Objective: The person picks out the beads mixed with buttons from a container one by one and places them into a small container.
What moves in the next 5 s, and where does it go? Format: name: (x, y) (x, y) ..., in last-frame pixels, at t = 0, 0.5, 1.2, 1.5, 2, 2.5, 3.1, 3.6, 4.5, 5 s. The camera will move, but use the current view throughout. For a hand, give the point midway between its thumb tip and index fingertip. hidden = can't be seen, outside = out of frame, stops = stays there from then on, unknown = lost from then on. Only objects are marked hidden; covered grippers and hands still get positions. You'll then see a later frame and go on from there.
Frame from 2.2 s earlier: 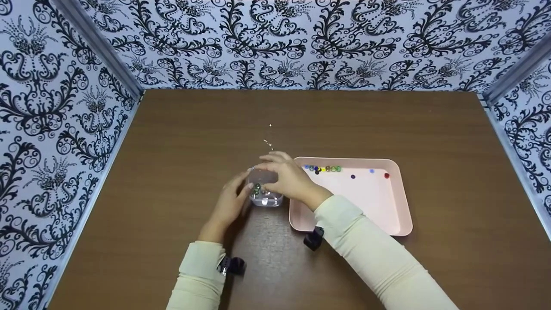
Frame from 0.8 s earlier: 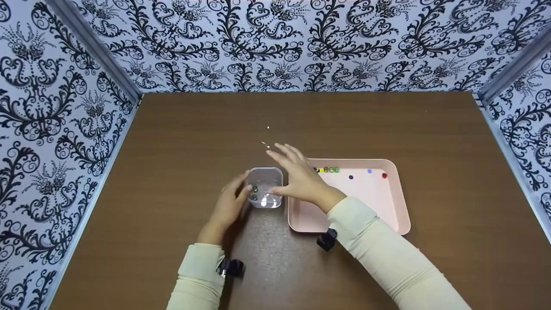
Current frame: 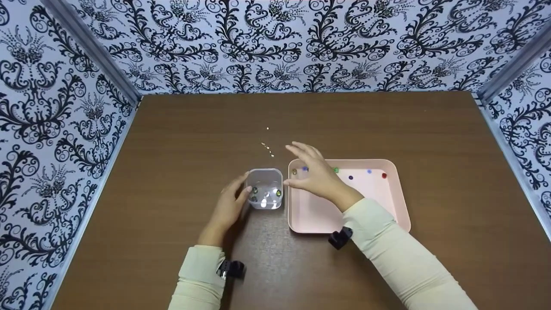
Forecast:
right hand: (286, 166) (296, 162) (309, 157) (316, 155) (326, 155) (333, 155) (339, 156) (339, 161) (338, 167) (338, 169)

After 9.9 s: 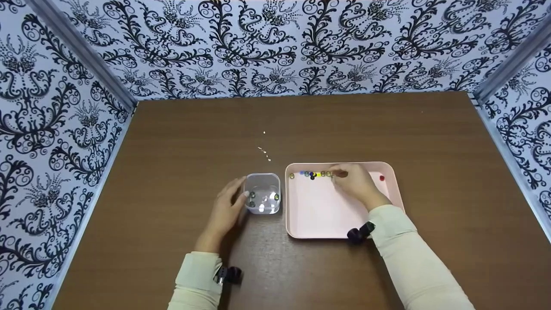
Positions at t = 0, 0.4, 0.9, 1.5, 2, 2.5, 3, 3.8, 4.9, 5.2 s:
green glass bead: (334, 175) (333, 176) (331, 176) (326, 174) (321, 174) (316, 175) (309, 175) (299, 179) (290, 182) (285, 183)
right hand: (334, 178) (334, 178) (332, 177) (327, 174) (321, 173) (316, 174) (309, 174) (299, 179) (290, 181) (285, 182)

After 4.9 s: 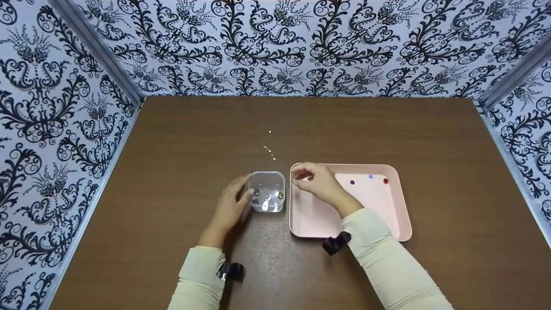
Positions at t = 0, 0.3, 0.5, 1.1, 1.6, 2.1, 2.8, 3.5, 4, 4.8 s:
green glass bead: (294, 181) (290, 181) (287, 182) (283, 182) (277, 183) (271, 183) (268, 186) stops
right hand: (295, 180) (290, 181) (288, 181) (282, 183) (276, 184) (271, 185) (268, 188) stops

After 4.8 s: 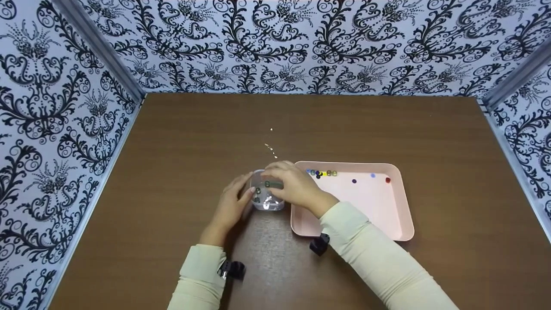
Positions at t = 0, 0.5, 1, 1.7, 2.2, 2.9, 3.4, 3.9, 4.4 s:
right hand: (267, 184) (269, 179) (280, 174) (299, 171) (310, 165) (321, 161) (330, 158) (336, 156) (341, 156)

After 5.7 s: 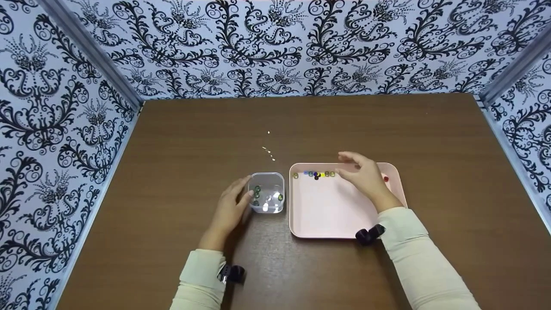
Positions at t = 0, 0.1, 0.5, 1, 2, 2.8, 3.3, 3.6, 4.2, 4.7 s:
right hand: (340, 164) (339, 165) (339, 167) (338, 171) (334, 175) (330, 177) stops

